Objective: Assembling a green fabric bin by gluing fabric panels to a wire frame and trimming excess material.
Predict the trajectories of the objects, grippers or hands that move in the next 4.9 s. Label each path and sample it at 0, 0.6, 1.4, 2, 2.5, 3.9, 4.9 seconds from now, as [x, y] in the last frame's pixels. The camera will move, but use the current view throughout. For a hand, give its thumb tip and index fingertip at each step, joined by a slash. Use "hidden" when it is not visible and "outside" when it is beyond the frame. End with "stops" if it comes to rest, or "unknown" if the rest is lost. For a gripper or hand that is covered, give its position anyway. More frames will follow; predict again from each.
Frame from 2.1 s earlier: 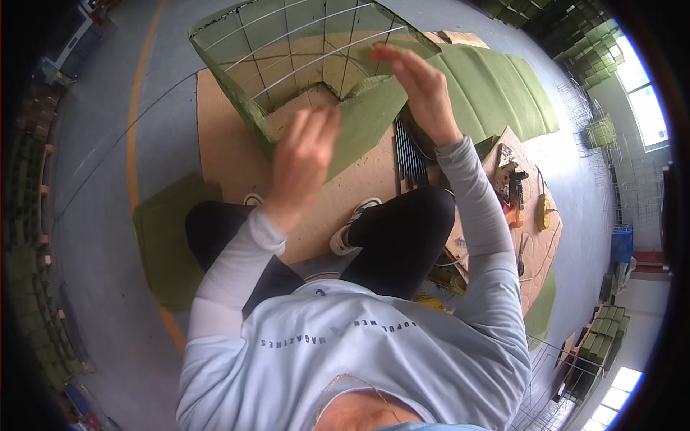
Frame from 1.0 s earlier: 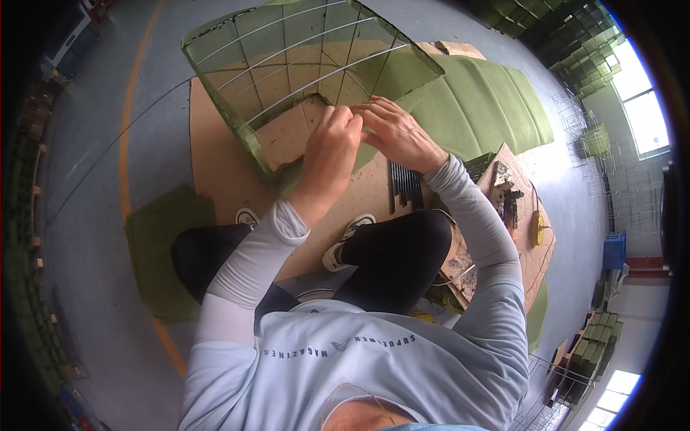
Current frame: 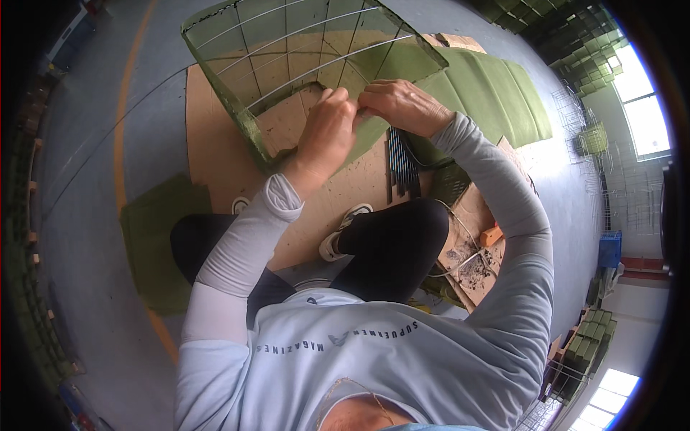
green fabric bin with wire frame: [310, 84] [308, 85] [314, 91] [318, 89] [334, 91] [325, 98] [318, 98]
left hand: [355, 116]/[356, 108] [340, 119]/[339, 119] [358, 115]/[364, 98] [344, 139]/[342, 131] [387, 119]/[395, 109] [376, 132]/[368, 129] [355, 125]/[359, 118]
right hand: [367, 115]/[364, 104] [362, 116]/[357, 109] [419, 104]/[401, 87] [356, 154]/[359, 146] [411, 151]/[417, 134] [410, 136]/[410, 133] [387, 116]/[379, 110]

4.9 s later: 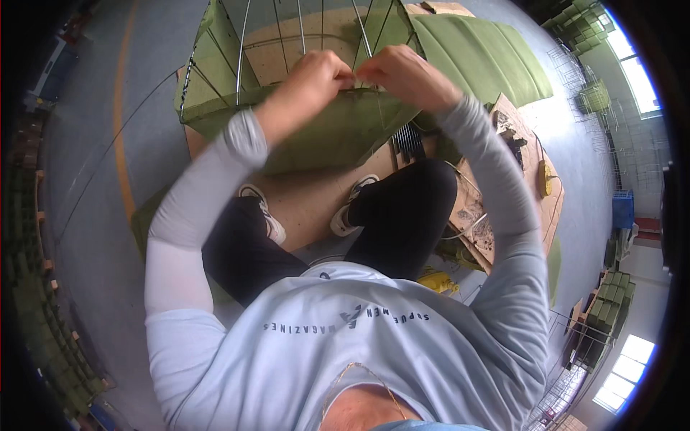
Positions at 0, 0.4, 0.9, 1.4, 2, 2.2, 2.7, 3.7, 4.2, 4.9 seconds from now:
green fabric bin with wire frame: [304, 70] [305, 72] [300, 75] [299, 74] [287, 79] [291, 76] [287, 73] [303, 73] [308, 97] [304, 94]
left hand: [345, 91]/[349, 84] [326, 100]/[333, 89] [292, 97]/[295, 82] [301, 96]/[305, 86] [257, 113]/[262, 97] [268, 108]/[271, 99] [231, 106]/[232, 92] [325, 106]/[326, 94] [340, 80]/[342, 69] [340, 73]/[330, 59]
right hand: [376, 79]/[368, 74] [354, 104]/[346, 87] [339, 94]/[334, 76] [329, 103]/[321, 89] [285, 111]/[276, 90] [290, 103]/[284, 94] [270, 104]/[267, 87] [345, 99]/[353, 90] [396, 60]/[401, 59] [383, 75]/[379, 53]

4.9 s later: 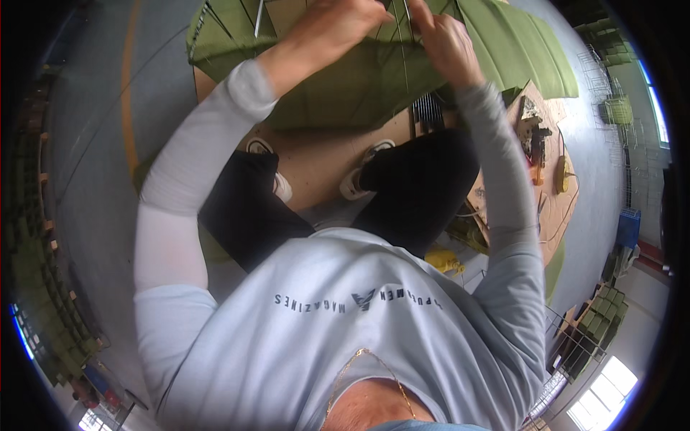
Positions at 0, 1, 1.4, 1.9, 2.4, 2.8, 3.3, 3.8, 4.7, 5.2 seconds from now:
green fabric bin with wire frame: [329, 38] [326, 26] [318, 31] [321, 32] [324, 26] [320, 33] [316, 22] [318, 27] [293, 23] [290, 26]
left hand: [374, 18]/[362, 4] [323, 28]/[325, 20] [314, 100]/[319, 81] [286, 77]/[280, 58] [308, 100]/[306, 88] [286, 103]/[285, 87] [386, 73]/[380, 64] [347, 50]/[355, 41] [317, 49]/[332, 30] [325, 25]/[324, 16]
right hand: [417, 31]/[415, 7] [417, 0]/outside [356, 75]/[352, 54] [351, 58]/[346, 43] [304, 77]/[325, 80] [334, 78]/[338, 65] [386, 69]/[391, 46] [377, 66]/[390, 65] [355, 53]/[353, 34] [360, 24]/[361, 23]

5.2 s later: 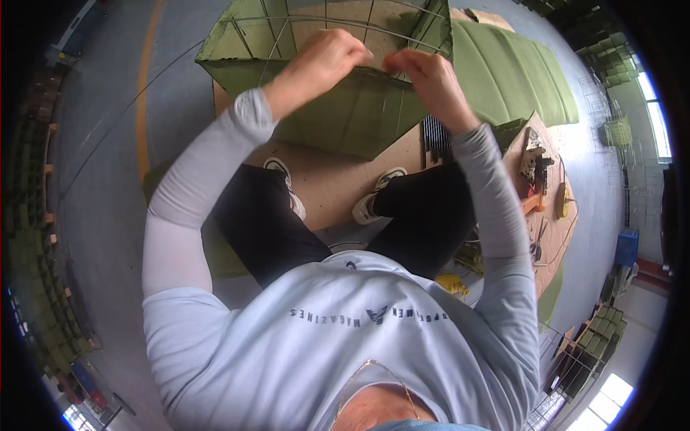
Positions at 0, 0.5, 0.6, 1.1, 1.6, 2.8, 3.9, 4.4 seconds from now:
left hand: [363, 60]/[362, 50] [347, 71]/[348, 64] [350, 66]/[340, 70] [342, 73]/[323, 48] [319, 16]/[311, 22] [305, 68]/[307, 61] [330, 76]/[325, 80] [329, 86]/[322, 82]
right hand: [396, 62]/[395, 61] [366, 78]/[367, 77] [365, 73]/[368, 74] [329, 88]/[334, 63] [336, 38]/[348, 33] [321, 71]/[324, 64] [344, 86]/[353, 81] [347, 89]/[358, 84]

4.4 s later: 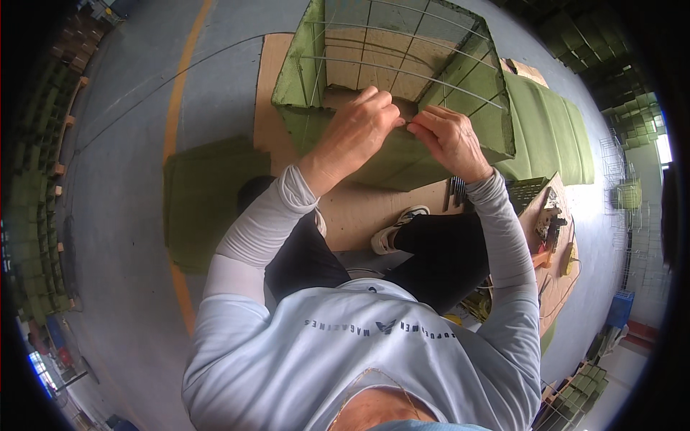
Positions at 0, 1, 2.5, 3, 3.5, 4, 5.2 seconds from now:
green fabric bin with wire frame: [394, 88] [409, 90] [416, 124] [398, 123] [399, 118] [407, 99] [401, 119]
left hand: [397, 122]/[392, 117] [360, 117]/[361, 101] [438, 133]/[445, 105] [411, 149]/[394, 122] [417, 107]/[397, 105] [399, 148]/[400, 109] [402, 101]/[385, 73]
right hand: [413, 129]/[423, 126] [385, 119]/[391, 110] [432, 134]/[444, 110] [408, 133]/[426, 130] [412, 102]/[404, 101] [414, 120]/[426, 127] [473, 105]/[468, 98]

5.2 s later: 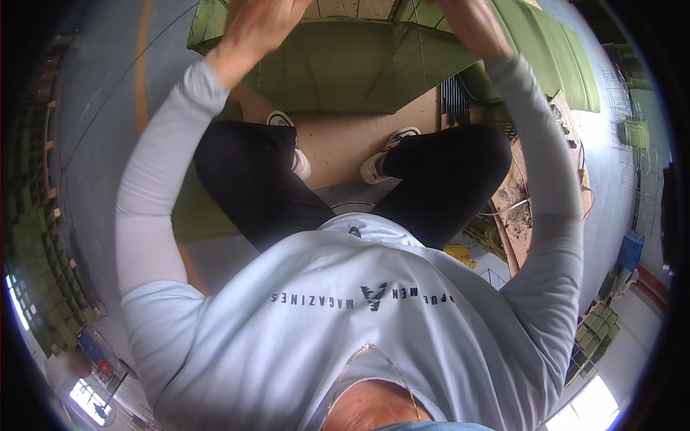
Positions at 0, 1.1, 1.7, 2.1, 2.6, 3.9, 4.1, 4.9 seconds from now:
green fabric bin with wire frame: [340, 24] [327, 9] outside outside outside [338, 2] [338, 1] outside
black-handled scissors: [559, 227] [559, 227] [559, 227] [559, 227] [559, 227] [542, 220] [543, 220] [620, 127]
left hand: [326, 0]/outside [316, 37]/[289, 13] [320, 31]/[296, 20] [314, 24]/[283, 22] outside outside outside outside
right hand: outside [368, 38]/[406, 31] outside/[377, 18] outside outside [536, 224]/[543, 223] [537, 224]/[542, 222] [615, 146]/[605, 128]

